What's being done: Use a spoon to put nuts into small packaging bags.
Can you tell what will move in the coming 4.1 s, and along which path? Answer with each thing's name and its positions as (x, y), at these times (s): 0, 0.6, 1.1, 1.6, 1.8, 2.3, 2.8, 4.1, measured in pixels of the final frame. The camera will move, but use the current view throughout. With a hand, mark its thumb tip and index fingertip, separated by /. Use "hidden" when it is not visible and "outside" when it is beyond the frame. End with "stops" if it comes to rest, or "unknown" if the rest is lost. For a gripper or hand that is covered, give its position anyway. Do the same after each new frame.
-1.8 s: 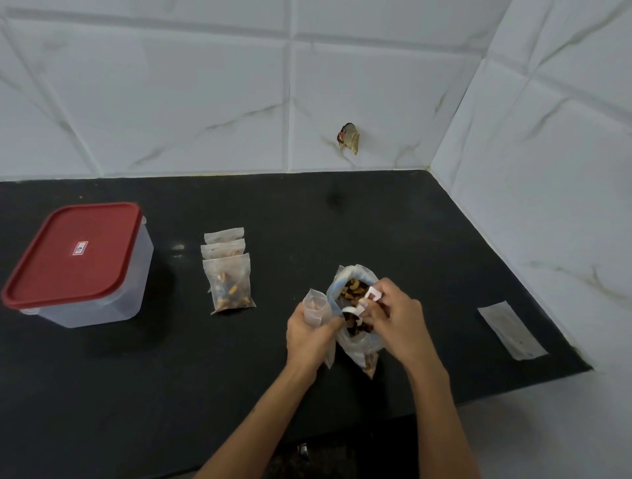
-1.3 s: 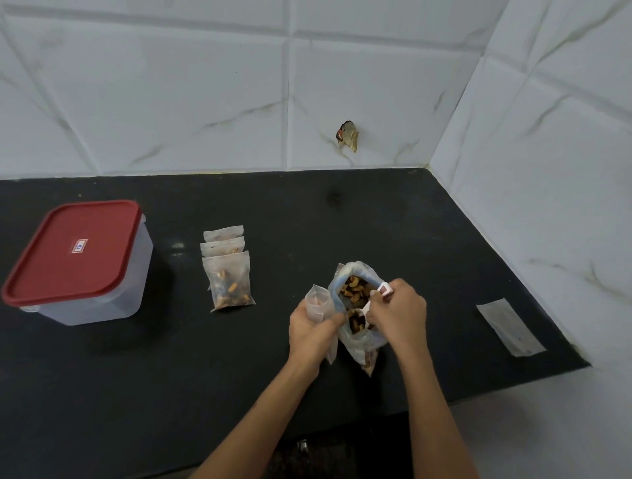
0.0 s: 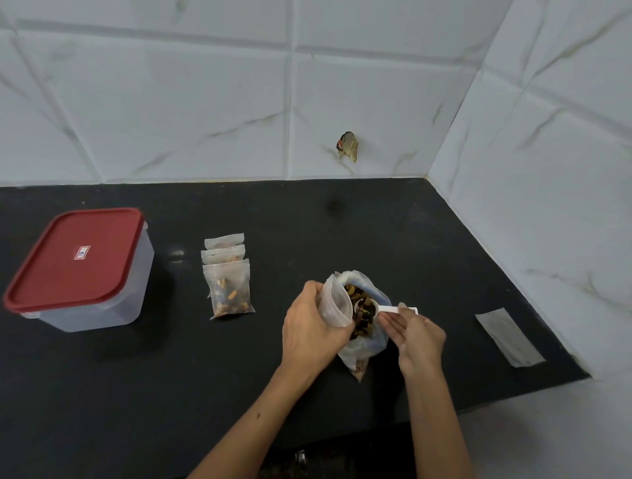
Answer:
white plastic measuring spoon: (385, 309) (395, 272) (378, 273) (372, 278) (376, 278) (371, 281) (401, 262) (359, 306)
small translucent zip bag: (335, 307) (358, 296) (358, 293) (356, 288) (356, 288) (354, 290) (346, 288) (313, 318)
left hand: (353, 317)/(333, 298) (377, 301)/(353, 286) (384, 293)/(361, 287) (385, 291)/(362, 277) (386, 289)/(362, 276) (385, 288)/(362, 278) (368, 288)/(351, 273) (329, 316)/(326, 309)
right hand: (396, 307)/(397, 310) (413, 267)/(411, 268) (377, 273)/(383, 276) (375, 277)/(377, 285) (377, 275)/(380, 285) (370, 273)/(379, 284) (430, 254)/(427, 256) (360, 300)/(365, 304)

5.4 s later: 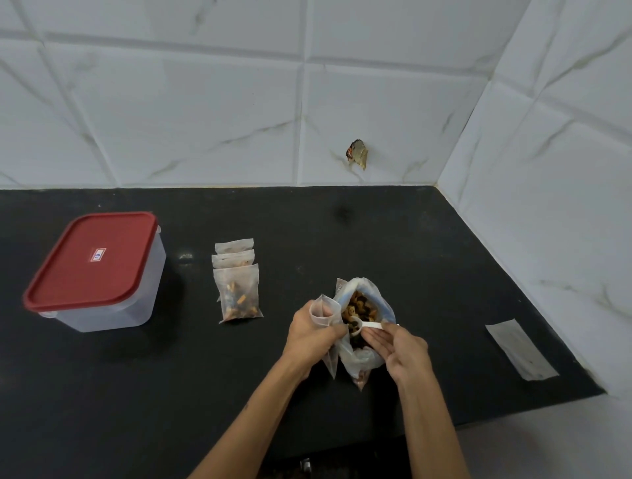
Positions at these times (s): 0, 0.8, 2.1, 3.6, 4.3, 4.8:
white plastic measuring spoon: (368, 325) (376, 318) (383, 279) (386, 262) (370, 302) (366, 300)
small translucent zip bag: (326, 326) (328, 319) (364, 290) (348, 280) (318, 309) (317, 316)
left hand: (344, 330)/(338, 313) (346, 328)/(333, 312) (391, 295)/(372, 277) (369, 282)/(354, 269) (343, 302)/(326, 299) (339, 309)/(331, 306)
right hand: (378, 326)/(376, 327) (387, 323)/(385, 323) (386, 290)/(389, 284) (404, 257)/(404, 259) (371, 306)/(371, 306) (369, 304)/(370, 309)

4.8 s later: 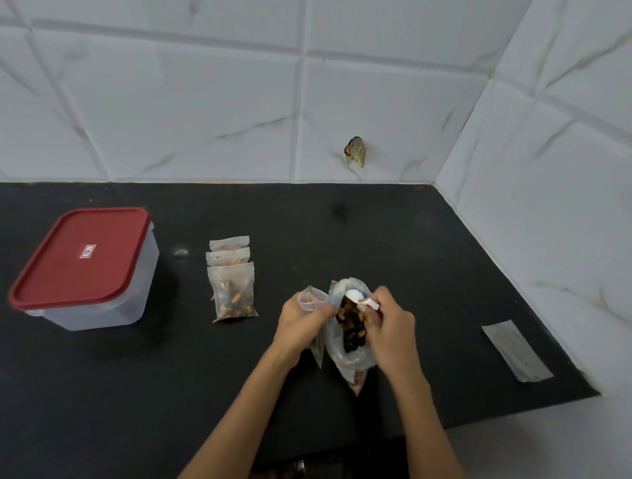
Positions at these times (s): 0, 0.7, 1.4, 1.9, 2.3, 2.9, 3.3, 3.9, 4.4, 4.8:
white plastic measuring spoon: (362, 300) (370, 306) (366, 319) (371, 316) (404, 286) (377, 270) (389, 265) (367, 325) (371, 335) (371, 335)
small translucent zip bag: (313, 316) (310, 317) (319, 316) (315, 309) (350, 296) (356, 284) (350, 278) (326, 276) (279, 286) (252, 281)
left hand: (336, 309)/(327, 306) (328, 309)/(324, 309) (341, 313)/(341, 309) (337, 308)/(323, 302) (368, 305)/(349, 283) (379, 292)/(359, 276) (371, 287)/(352, 271) (364, 262)/(333, 268) (255, 223)/(293, 275) (245, 251)/(258, 259)
right hand: (366, 304)/(367, 310) (372, 305)/(375, 309) (375, 314)/(372, 315) (381, 319)/(378, 320) (421, 288)/(415, 286) (379, 285)/(379, 280) (408, 264)/(408, 267) (386, 322)/(405, 322) (283, 281)/(285, 272) (279, 254)/(271, 241)

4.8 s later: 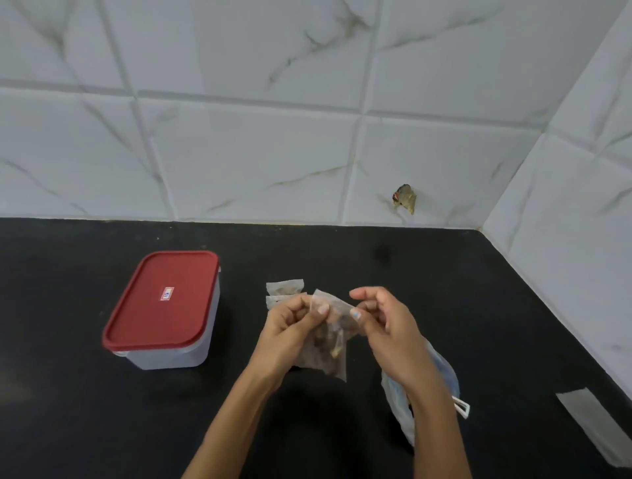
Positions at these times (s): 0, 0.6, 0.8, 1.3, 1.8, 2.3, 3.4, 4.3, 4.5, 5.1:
small translucent zip bag: (329, 336) (344, 335) (337, 327) (330, 320) (340, 333) (350, 364) (360, 361) (342, 362) (328, 362) (295, 361)
left hand: (324, 307)/(333, 313) (338, 307)/(341, 308) (341, 306)/(341, 302) (327, 300)/(331, 298) (331, 301)/(336, 296) (338, 325)/(341, 325) (354, 328)/(358, 331) (325, 328)/(330, 335) (313, 326)/(317, 328) (281, 339)/(284, 341)
right hand: (353, 309)/(347, 296) (352, 306)/(349, 311) (344, 301)/(339, 303) (335, 293)/(331, 300) (334, 301)/(334, 303) (337, 324)/(339, 333) (365, 333)/(365, 338) (355, 331)/(361, 339) (341, 328)/(346, 333) (313, 331)/(309, 332)

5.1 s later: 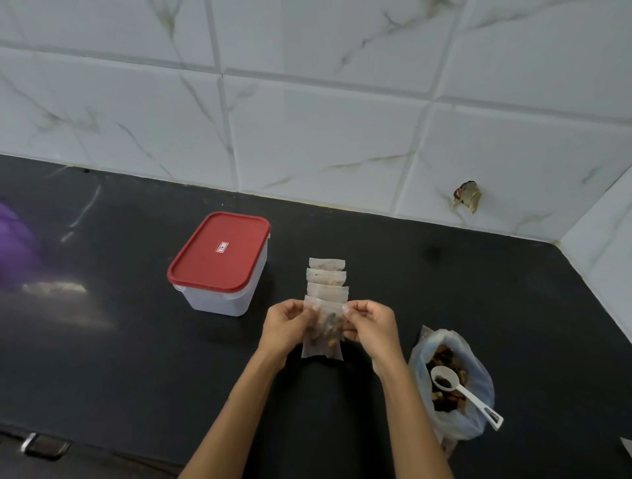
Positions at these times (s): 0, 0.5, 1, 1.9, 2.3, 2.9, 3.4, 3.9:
small translucent zip bag: (627, 445) (627, 445) (627, 445) outside outside (406, 312) (360, 310) (359, 320)
left hand: (314, 307)/(317, 310) (308, 316)/(302, 294) (318, 323)/(320, 299) outside/(629, 430) (616, 414)/(614, 400) (385, 314)/(386, 292) (354, 337)/(353, 315) (365, 319)/(362, 317)
right hand: (346, 306)/(342, 307) (348, 307)/(353, 294) (339, 312)/(339, 296) outside outside (423, 315)/(430, 311) (364, 315)/(357, 311) (364, 322)/(363, 321)

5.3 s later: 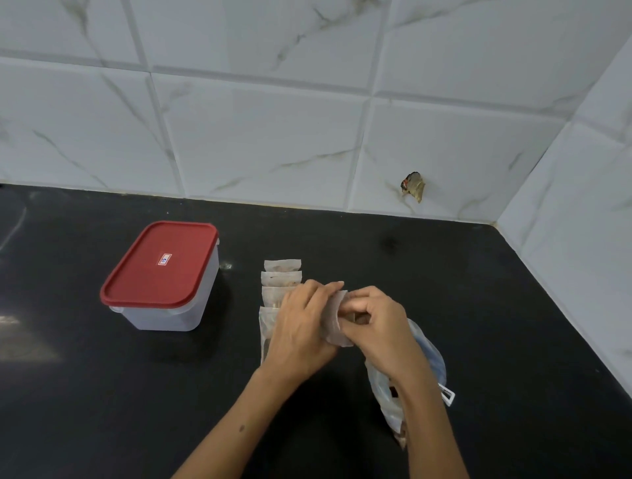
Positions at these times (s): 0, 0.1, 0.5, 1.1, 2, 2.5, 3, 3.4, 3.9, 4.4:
white plastic measuring spoon: (442, 391) (442, 391) (433, 384) (421, 374) (414, 367) (423, 388) (409, 393) (441, 371) (421, 365) (406, 352)
small translucent zip bag: (336, 319) (340, 319) (349, 328) (360, 350) (360, 367) (364, 373) (364, 374) (358, 374) (360, 368) (354, 365)
left hand: (348, 326)/(340, 281) (350, 328)/(344, 282) (364, 332)/(355, 301) (379, 358)/(367, 326) (392, 380)/(370, 352) (395, 384)/(377, 363) (388, 387)/(373, 357) (389, 378)/(371, 358) (395, 367)/(375, 346) (394, 365)/(375, 346)
right hand: (331, 320)/(324, 312) (332, 326)/(316, 306) (338, 334)/(323, 323) (429, 383)/(440, 381) (409, 369)/(413, 363) (416, 386)/(415, 384) (410, 391)/(404, 375) (441, 367)/(440, 361) (420, 352)/(418, 364) (404, 358)/(396, 350)

